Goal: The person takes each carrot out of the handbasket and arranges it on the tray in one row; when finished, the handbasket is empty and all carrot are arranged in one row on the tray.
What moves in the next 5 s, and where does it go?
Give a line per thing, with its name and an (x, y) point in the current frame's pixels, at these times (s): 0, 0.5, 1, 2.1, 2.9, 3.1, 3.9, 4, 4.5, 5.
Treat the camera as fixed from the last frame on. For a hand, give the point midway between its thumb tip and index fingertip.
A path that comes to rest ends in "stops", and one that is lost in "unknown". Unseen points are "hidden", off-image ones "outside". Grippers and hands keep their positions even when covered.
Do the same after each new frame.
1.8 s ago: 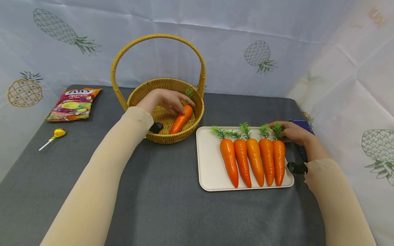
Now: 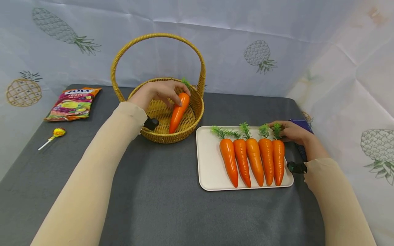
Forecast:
orange toy carrot with green leaves: (180, 109) (185, 94) (195, 99) (218, 135) (220, 154) (219, 156) (217, 159) stops
left hand: (185, 100) (187, 79) (196, 83) (220, 119) (223, 140) (223, 142) (220, 147) stops

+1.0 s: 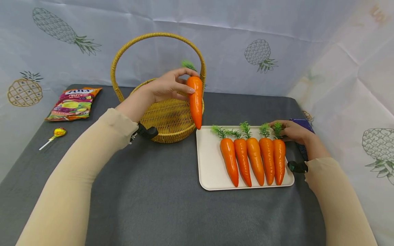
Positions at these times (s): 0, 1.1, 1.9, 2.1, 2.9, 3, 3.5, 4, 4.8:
orange toy carrot with green leaves: (195, 98) (219, 134) (221, 154) (220, 155) (217, 158) stops
left hand: (196, 82) (220, 118) (223, 139) (223, 142) (221, 146) (220, 146) (221, 146) (219, 146) (217, 146)

